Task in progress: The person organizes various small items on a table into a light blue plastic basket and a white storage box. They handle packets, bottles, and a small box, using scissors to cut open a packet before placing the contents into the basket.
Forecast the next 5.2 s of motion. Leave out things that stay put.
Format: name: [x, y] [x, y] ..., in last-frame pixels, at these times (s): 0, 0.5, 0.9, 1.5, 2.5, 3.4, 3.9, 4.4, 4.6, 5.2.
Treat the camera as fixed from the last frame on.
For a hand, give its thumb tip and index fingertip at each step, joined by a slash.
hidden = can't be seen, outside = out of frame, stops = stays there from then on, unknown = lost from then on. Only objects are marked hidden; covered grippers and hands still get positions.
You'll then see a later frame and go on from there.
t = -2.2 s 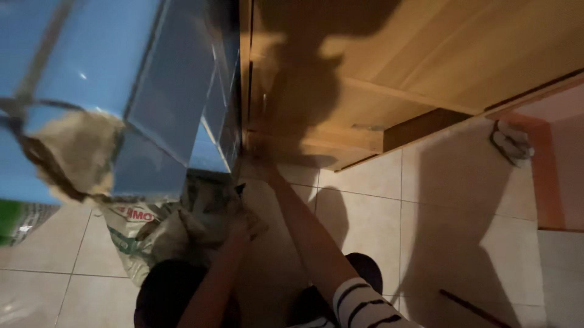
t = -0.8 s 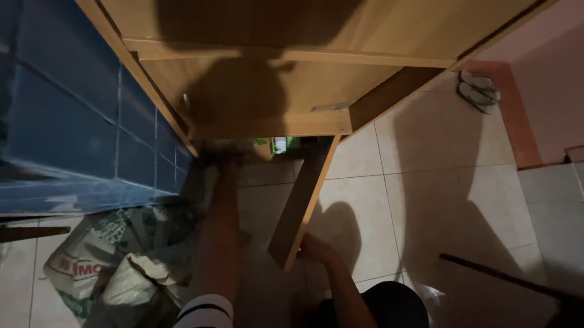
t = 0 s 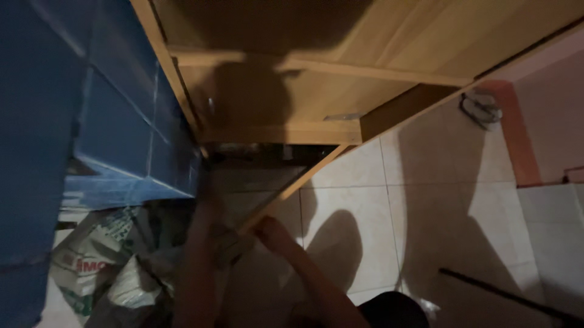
wooden lower cabinet door: [285, 187] [261, 140] [273, 161] [273, 161] hidden hidden hidden hidden hidden hidden
left hand: [220, 201]/[218, 196] [208, 211]/[208, 207] [232, 221]/[234, 216] [270, 317]/[278, 308] outside outside outside outside outside outside
right hand: [255, 232]/[255, 231] [218, 144]/[214, 139] [247, 189]/[246, 185] [274, 322]/[270, 308] outside unknown

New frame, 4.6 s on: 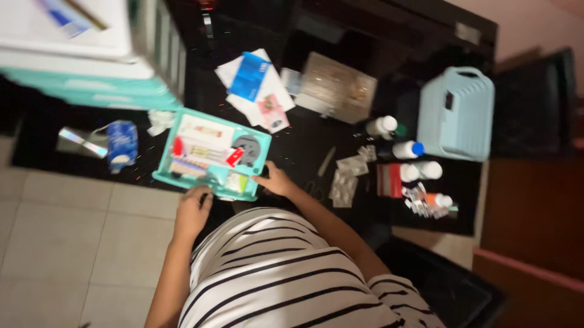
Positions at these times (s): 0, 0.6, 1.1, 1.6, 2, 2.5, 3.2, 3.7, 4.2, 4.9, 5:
teal plastic drawer: [214, 157] [189, 149] [63, 111] [51, 107] [39, 92] [52, 93] [44, 93] [47, 94] [48, 98] [54, 103] [56, 102]
blue and white card in clear sleeve: [57, 16] [57, 16] [57, 16] [57, 16] [57, 16] outside outside [84, 1] outside outside outside
slim gold stick: [87, 15] [87, 15] [87, 15] [87, 15] [87, 15] hidden hidden [117, 20] [37, 25] [22, 118] [22, 118]
left hand: [210, 196]/[209, 189] [116, 161]/[112, 144] outside/[1, 101] outside outside outside outside outside outside outside outside
right hand: [256, 179]/[265, 168] [242, 171]/[242, 163] [143, 133]/[148, 127] [131, 122]/[139, 123] [112, 104]/[120, 100] outside [81, 8]/outside [85, 16]/outside outside outside outside

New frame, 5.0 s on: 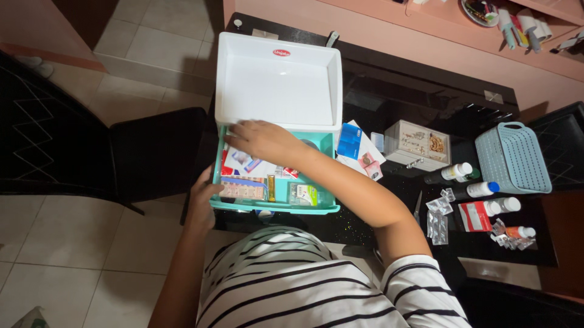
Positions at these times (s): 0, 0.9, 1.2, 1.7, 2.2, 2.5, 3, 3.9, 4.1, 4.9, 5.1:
teal plastic drawer: [276, 171] [274, 166] [274, 165] [274, 165] [275, 162] [279, 165] [277, 171] [281, 162] [277, 160] [285, 150] [279, 152]
blue and white card in clear sleeve: [245, 161] [244, 148] [242, 141] [281, 84] [311, 79] stops
red and clear pack of pens: [260, 169] [260, 169] [260, 169] [260, 169] [260, 169] [260, 169] [260, 169] [260, 169] [260, 169] [275, 133] [283, 129]
left hand: [219, 187]/[221, 163] [218, 186]/[219, 161] [217, 184]/[217, 161] [215, 186]/[217, 160] [213, 182]/[213, 156] [217, 182]/[213, 153] [221, 171]/[218, 147] [216, 156]/[215, 143] [211, 148]/[211, 138] [260, 176]/[250, 159] [273, 179]/[255, 146]
right hand: [248, 149]/[228, 137] [259, 174]/[247, 141] [259, 155]/[249, 137] [299, 104]/[291, 86] [334, 113]/[332, 103] [328, 139]/[328, 123] [319, 138]/[320, 126] [314, 169]/[316, 157] [314, 159]/[313, 153] [324, 154]/[318, 144] [333, 156]/[326, 147]

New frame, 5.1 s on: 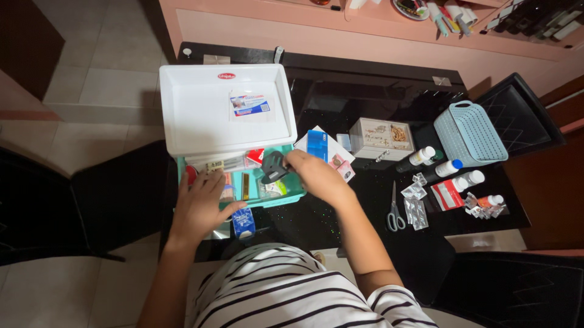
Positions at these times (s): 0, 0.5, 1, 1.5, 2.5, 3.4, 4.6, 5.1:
blue and white card in clear sleeve: [250, 106] [250, 106] [250, 106] [240, 110] [266, 148] [274, 181] [276, 163] [275, 163]
dark gray round slotted disc: [274, 167] [286, 153] [230, 190] [220, 192] [223, 179] stops
red and clear pack of pens: [225, 165] [206, 177] [206, 177] [206, 177] [206, 177] [206, 177] [240, 170] [244, 169]
left hand: [245, 206]/[222, 178] [239, 191]/[235, 193] [222, 196]/[212, 172] [214, 199]/[202, 174] [210, 176]/[223, 170] [213, 174]/[226, 167] [211, 175]/[222, 170] [211, 175]/[222, 170]
right hand: [298, 172]/[289, 164] [309, 163]/[312, 155] [259, 180]/[254, 169] [250, 134]/[243, 106] [292, 155]/[279, 139] [273, 197]/[267, 190] [264, 183]/[258, 174] [268, 184]/[268, 178]

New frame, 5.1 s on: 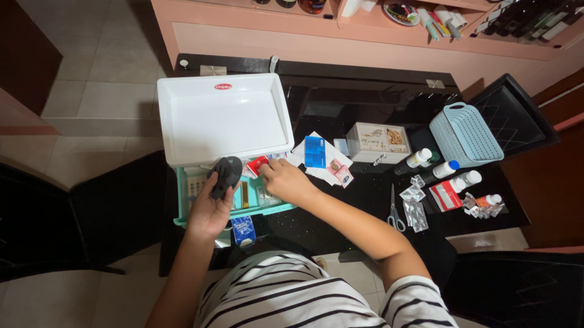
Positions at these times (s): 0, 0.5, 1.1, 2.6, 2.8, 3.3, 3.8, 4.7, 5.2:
teal plastic drawer: [237, 189] [237, 189] [237, 189] [237, 189] [237, 189] [237, 189] [237, 189] [249, 190] [243, 184]
white and teal drawer unit: [225, 120] [225, 120] [225, 120] [225, 120] [225, 120] [225, 120] [225, 120] [225, 120] [240, 134]
blue and white card in clear sleeve: [276, 162] [270, 175] [264, 177] [257, 164] hidden hidden hidden hidden hidden
dark gray round slotted disc: [226, 176] [226, 177] [227, 179] [235, 182] [254, 179] [269, 173] [268, 171] [279, 170] hidden
red and clear pack of pens: [245, 169] [246, 170] [247, 170] [229, 184] stops
left hand: [213, 176]/[224, 170] [214, 178]/[224, 172] [213, 179]/[224, 173] [223, 183]/[232, 176] [247, 177]/[254, 174] [262, 179]/[267, 179] [255, 177]/[265, 178] [211, 230]/[169, 173] [213, 207]/[185, 164]
right hand: [270, 183]/[269, 177] [281, 176]/[273, 171] [274, 182]/[273, 174] [280, 179]/[265, 169] [278, 194]/[268, 178] [277, 194]/[277, 182] [275, 184]/[276, 176] [305, 219]/[310, 148] [292, 194]/[300, 144]

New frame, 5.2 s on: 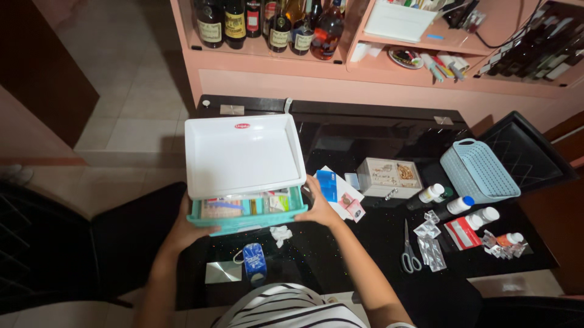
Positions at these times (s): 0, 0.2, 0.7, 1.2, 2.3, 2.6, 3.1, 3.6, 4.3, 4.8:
teal plastic drawer: [246, 206] [249, 202] [248, 191] [255, 187] [255, 187] hidden hidden hidden hidden hidden
white and teal drawer unit: [245, 157] [246, 166] [247, 152] [272, 213] stops
large silver blister pack: [432, 254] [432, 254] [432, 254] [432, 254] [432, 254] [432, 254] [427, 259] [422, 275] [376, 282] [391, 263]
small silver blister pack piece: [432, 217] [432, 217] [432, 217] [432, 217] [432, 217] [432, 217] [432, 217] [432, 217] [436, 226] [441, 236]
small black object: hidden hidden hidden [224, 256] [357, 281] [391, 296] [390, 304] [402, 286] [390, 271] [382, 260]
left hand: [217, 229]/[195, 187] [222, 212]/[203, 188] [221, 195]/[197, 174] [234, 255]/[222, 244] [362, 288]/[362, 272] [398, 303]/[393, 285] [401, 310]/[393, 296] [416, 290]/[404, 283] [376, 284]/[370, 276] [388, 264]/[374, 246]
right hand: [294, 220]/[304, 172] [287, 202]/[299, 175] [284, 192]/[299, 172] [290, 240]/[287, 232] [384, 270]/[385, 263] [430, 291]/[431, 285] [422, 272]/[442, 251] [416, 287]/[431, 263] [438, 239]/[433, 223] [436, 243]/[434, 234]

